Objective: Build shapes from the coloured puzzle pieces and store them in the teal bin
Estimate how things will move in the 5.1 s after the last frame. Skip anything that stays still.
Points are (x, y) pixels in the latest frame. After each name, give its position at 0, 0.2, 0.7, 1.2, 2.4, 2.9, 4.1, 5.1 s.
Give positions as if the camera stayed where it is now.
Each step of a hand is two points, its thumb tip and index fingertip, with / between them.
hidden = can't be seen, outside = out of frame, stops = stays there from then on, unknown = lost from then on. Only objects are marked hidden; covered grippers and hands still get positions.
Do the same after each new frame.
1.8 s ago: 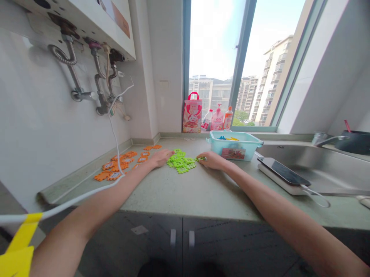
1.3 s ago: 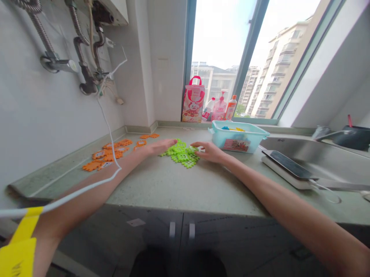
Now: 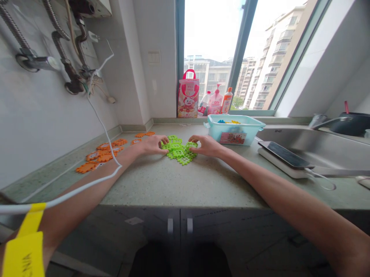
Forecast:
bunch of green puzzle pieces: (183, 153) (184, 153) (179, 152) (182, 153) (183, 154) (177, 152) (188, 159) (185, 158)
left hand: (167, 152)/(168, 145) (165, 152)/(167, 144) (160, 143)/(161, 139) (172, 150)/(171, 144) (166, 151)/(168, 144) (168, 146)/(167, 140) (171, 165)/(172, 155) (179, 168)/(187, 146)
right hand: (190, 149)/(189, 143) (190, 147)/(188, 141) (180, 156)/(176, 149) (183, 158)/(179, 150) (194, 150)/(190, 144) (181, 159)/(178, 152) (197, 166)/(187, 157) (187, 166)/(182, 153)

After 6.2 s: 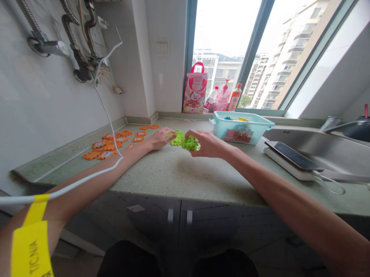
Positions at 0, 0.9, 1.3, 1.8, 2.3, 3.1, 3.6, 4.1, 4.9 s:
bunch of green puzzle pieces: (177, 138) (177, 138) (177, 138) (177, 138) (183, 141) (185, 141) (185, 144) (188, 148) (188, 147)
left hand: (177, 135)/(176, 135) (177, 138)/(176, 136) (177, 139)/(176, 136) (178, 140)/(177, 135) (182, 149)/(184, 139) (182, 152)/(185, 142) (183, 154)/(187, 143) (183, 157)/(190, 151) (184, 157)/(190, 149)
right hand: (192, 151)/(186, 140) (231, 116)/(234, 120) (229, 116)/(233, 120) (223, 117)/(225, 105) (195, 152)/(192, 147) (198, 138)/(195, 133) (197, 148)/(194, 143) (194, 143)/(192, 138) (196, 143)/(194, 136)

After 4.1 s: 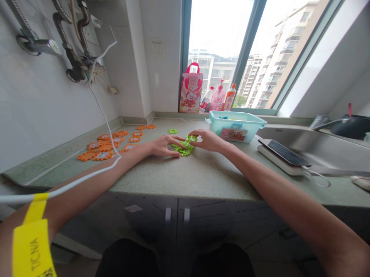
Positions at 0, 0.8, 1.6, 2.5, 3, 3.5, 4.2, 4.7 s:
bunch of green puzzle pieces: (184, 147) (184, 146) (185, 149) (188, 148) (190, 148) stops
left hand: (180, 156)/(186, 150) (181, 156)/(187, 148) (181, 152)/(181, 143) (174, 140)/(175, 131) (174, 139)/(174, 136) (174, 135)/(174, 129) (178, 148)/(178, 138) (178, 148)/(179, 138)
right hand: (191, 143)/(188, 137) (192, 142)/(190, 135) (184, 159)/(182, 147) (189, 151)/(184, 148) (188, 150)/(184, 146) (197, 144)/(195, 140) stops

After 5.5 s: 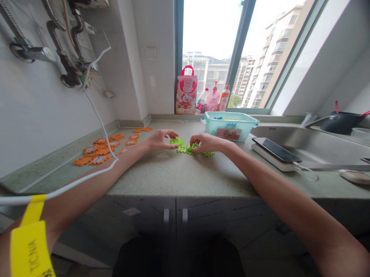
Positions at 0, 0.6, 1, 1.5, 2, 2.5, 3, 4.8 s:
bunch of green puzzle pieces: (187, 148) (188, 148) (184, 147) (185, 147) (182, 146) (182, 147) (183, 147) (191, 129)
left hand: (178, 147)/(178, 138) (183, 152)/(182, 146) (179, 152)/(179, 140) (186, 152)/(187, 141) (173, 152)/(175, 141) (177, 154)/(178, 142) (179, 152)/(178, 146) unknown
right hand: (193, 151)/(191, 146) (193, 150)/(190, 145) (202, 146)/(206, 144) (204, 154)/(205, 150) (190, 150)/(188, 146) (190, 152)/(188, 146) (191, 152)/(189, 147) (197, 134)/(191, 128)

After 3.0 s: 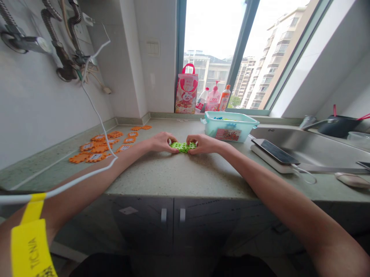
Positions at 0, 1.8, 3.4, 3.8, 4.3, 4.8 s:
bunch of green puzzle pieces: (183, 146) (191, 128) hidden hidden hidden hidden
green puzzle piece: hidden hidden (197, 145) (248, 92) hidden hidden
right hand: (190, 152)/(188, 147) (197, 134)/(191, 128) (199, 150)/(194, 143) (241, 101)/(243, 90) (224, 117)/(222, 120) (197, 136)/(194, 137)

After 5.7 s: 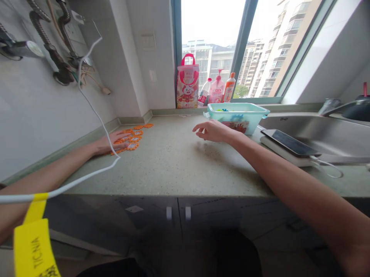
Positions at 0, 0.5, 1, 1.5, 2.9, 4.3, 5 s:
pile of orange puzzle pieces: (124, 141) (165, 141) stops
left hand: (130, 144)/(131, 134) (172, 144)/(174, 133) (151, 120)/(157, 119) (161, 129)/(159, 123) (142, 151)/(150, 145) (154, 148)/(151, 146) (157, 151)/(157, 145)
right hand: (198, 135)/(193, 134) (197, 138)/(192, 138) (193, 139)/(189, 137) (193, 142)/(188, 138) (189, 144)/(186, 137) (174, 154)/(171, 148) (175, 154)/(173, 149)

